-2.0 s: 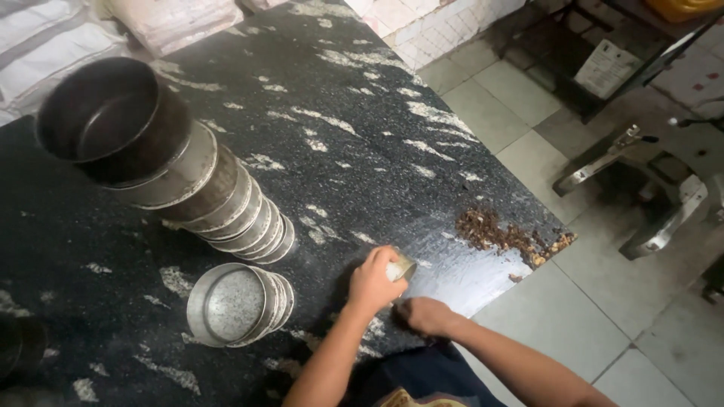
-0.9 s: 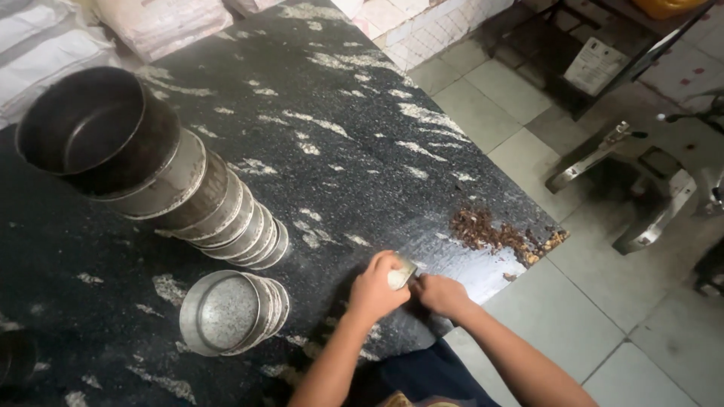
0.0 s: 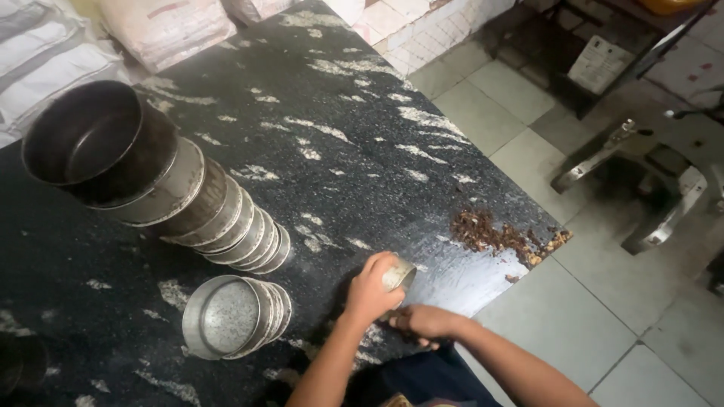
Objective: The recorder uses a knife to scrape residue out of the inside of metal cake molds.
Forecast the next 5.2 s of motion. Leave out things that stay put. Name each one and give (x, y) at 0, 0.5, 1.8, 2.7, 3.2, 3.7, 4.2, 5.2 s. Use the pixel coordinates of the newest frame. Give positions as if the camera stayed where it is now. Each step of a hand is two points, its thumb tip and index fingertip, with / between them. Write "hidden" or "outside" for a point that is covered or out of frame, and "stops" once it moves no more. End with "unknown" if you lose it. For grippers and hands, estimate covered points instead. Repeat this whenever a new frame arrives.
black-handled knife: (399, 317) (410, 303) (401, 322) (400, 321) (414, 298) (407, 315) (416, 307) (421, 319)
left hand: (397, 287)/(393, 261) (397, 294)/(398, 259) (401, 290)/(392, 267) (394, 292)/(383, 268) (396, 288)/(381, 267) (398, 297)/(385, 263) (408, 295)/(397, 270) (397, 284)/(380, 270)
right hand: (395, 320)/(392, 325) (404, 304)/(411, 312) (403, 321)/(402, 323) (394, 322)/(395, 324) (414, 300)/(424, 303) (402, 313)/(406, 321) (412, 307)/(417, 309) (401, 310)/(404, 310)

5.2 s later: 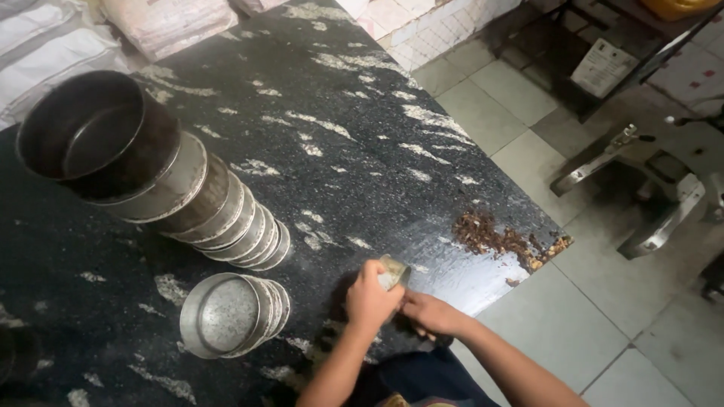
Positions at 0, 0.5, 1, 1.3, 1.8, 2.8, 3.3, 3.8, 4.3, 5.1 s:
small round metal cake mold: (393, 276) (380, 280) (381, 242) (393, 252) (385, 251) (406, 290) (420, 276) (419, 280) (411, 277) (411, 288)
black-handled knife: (420, 318) (423, 325) (420, 309) (446, 273) (419, 304) (414, 319) (430, 303) (431, 300) (429, 299) (418, 314)
left hand: (398, 282)/(380, 268) (375, 266)/(357, 261) (388, 259)/(365, 237) (401, 268)/(385, 245) (393, 262)/(369, 236) (402, 299)/(391, 256) (417, 305)/(403, 258) (415, 300)/(405, 260) (412, 296)/(402, 255) (404, 300)/(393, 261)
right hand: (400, 309)/(403, 309) (445, 358)/(414, 332) (420, 318)/(415, 311) (440, 289)/(442, 266) (420, 303)/(422, 300) (417, 327)/(403, 295) (423, 310)/(416, 286) (423, 312)/(419, 286) (418, 312)/(418, 282) (414, 325)/(408, 299)

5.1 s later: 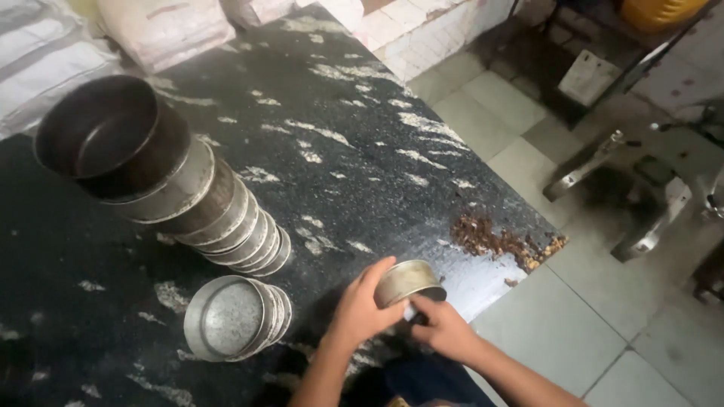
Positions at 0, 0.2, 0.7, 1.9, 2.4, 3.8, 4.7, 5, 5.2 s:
small round metal cake mold: (409, 288) (406, 284) (420, 284) (410, 284) (412, 293) (403, 293) (391, 289) (404, 281) (410, 282)
black-handled knife: (416, 315) (426, 302) (425, 306) (431, 310) (420, 317) (430, 311) (440, 313) (437, 303) (437, 306)
left hand: (403, 300)/(392, 261) (397, 295)/(387, 264) (406, 296)/(395, 251) (408, 304)/(400, 265) (406, 299)/(400, 264) (397, 291)/(391, 260) (393, 294)/(377, 264) (398, 289)/(379, 265) (400, 294)/(382, 269)
right hand: (413, 327)/(406, 301) (417, 313)/(412, 287) (421, 319)/(416, 287) (426, 326)/(421, 297) (418, 334)/(412, 306) (425, 325)/(432, 313) (437, 303)/(428, 300) (431, 291)/(428, 294) (429, 293)/(422, 286)

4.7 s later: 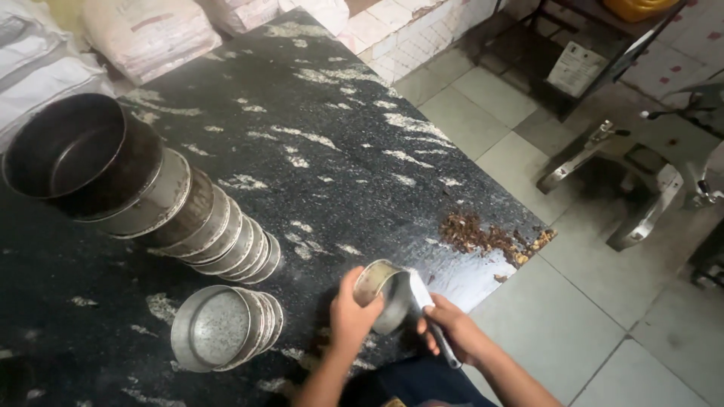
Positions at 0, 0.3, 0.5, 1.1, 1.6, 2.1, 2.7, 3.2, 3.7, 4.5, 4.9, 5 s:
small round metal cake mold: (382, 295) (393, 286) (399, 287) (401, 302) (402, 305) (394, 286) (396, 288) (374, 262) (371, 263) (366, 248) (355, 241) (370, 242)
black-handled knife: (432, 317) (429, 306) (429, 309) (413, 325) (403, 333) (424, 318) (410, 312) (399, 306) (436, 285) (401, 304) (400, 296) (393, 301)
left hand: (384, 300)/(367, 270) (388, 295)/(368, 272) (390, 299)/(371, 276) (395, 310)/(385, 271) (399, 311)/(396, 270) (395, 311)/(384, 269) (390, 292)/(387, 258) (371, 259)/(367, 231) (371, 292)/(361, 260) (370, 278)/(353, 242) (361, 271)/(335, 234) (371, 273)/(348, 236)
right hand: (429, 306)/(420, 304) (423, 294)/(420, 298) (420, 297)/(414, 289) (403, 319)/(393, 308) (402, 317)/(393, 310) (411, 293)/(403, 295) (406, 324)/(389, 303) (422, 335)/(399, 301) (430, 300)/(431, 280) (399, 300)/(392, 296) (414, 324)/(397, 292) (410, 310)/(391, 283)

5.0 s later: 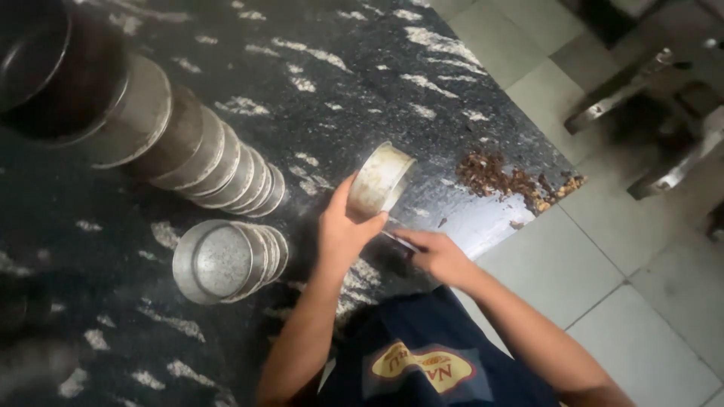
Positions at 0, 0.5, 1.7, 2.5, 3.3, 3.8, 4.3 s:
small round metal cake mold: (381, 181) (369, 200) (349, 249) (368, 270) (367, 242) (373, 273) (372, 289)
black-handled knife: (403, 243) (444, 211) (388, 288) (417, 226) (403, 282) (414, 253) (423, 230)
left hand: (381, 215)/(356, 174) (375, 230)/(355, 195) (338, 212)/(356, 208) (342, 204)/(373, 191) (356, 211)/(369, 184) (389, 218)/(406, 195) (396, 241)/(404, 220)
right hand: (420, 253)/(402, 224) (442, 236)/(443, 214) (405, 289)/(418, 284) (432, 229)/(437, 237) (419, 280)/(422, 279) (426, 250)/(426, 252) (445, 231)/(447, 226)

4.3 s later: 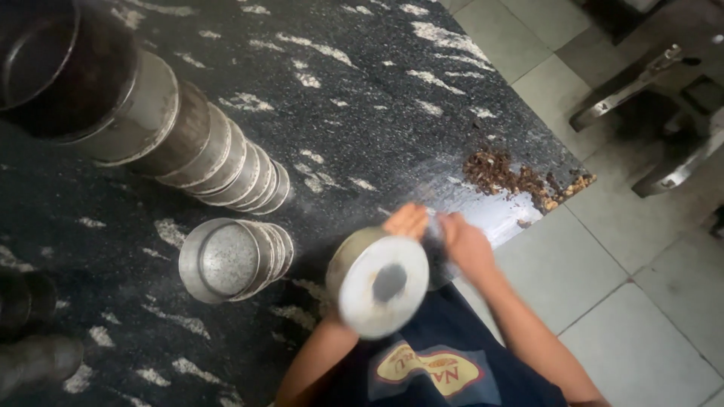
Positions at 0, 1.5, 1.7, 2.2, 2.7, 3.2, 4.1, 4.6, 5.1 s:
small round metal cake mold: (378, 282) (374, 294) (372, 296) (349, 277) (326, 273) (343, 215) (308, 261) (305, 261) (319, 263)
black-handled knife: (430, 223) (434, 239) (420, 219) (413, 250) (392, 262) (416, 242) (504, 267) (533, 220) (529, 282)
left hand: (402, 234)/(410, 213) (402, 245)/(397, 201) (398, 233)/(403, 210) (375, 218)/(393, 187) (357, 200)/(375, 165) (353, 232)/(385, 168) (320, 220)/(355, 183) (291, 243)/(315, 212) (252, 235)/(268, 209)
right hand: (452, 224)/(455, 219) (443, 232)/(442, 243) (428, 236)/(434, 232) (416, 258)/(426, 256) (411, 262)/(412, 290) (425, 236)/(424, 247) (511, 279)/(516, 275) (538, 220)/(530, 239) (523, 276)/(520, 286)

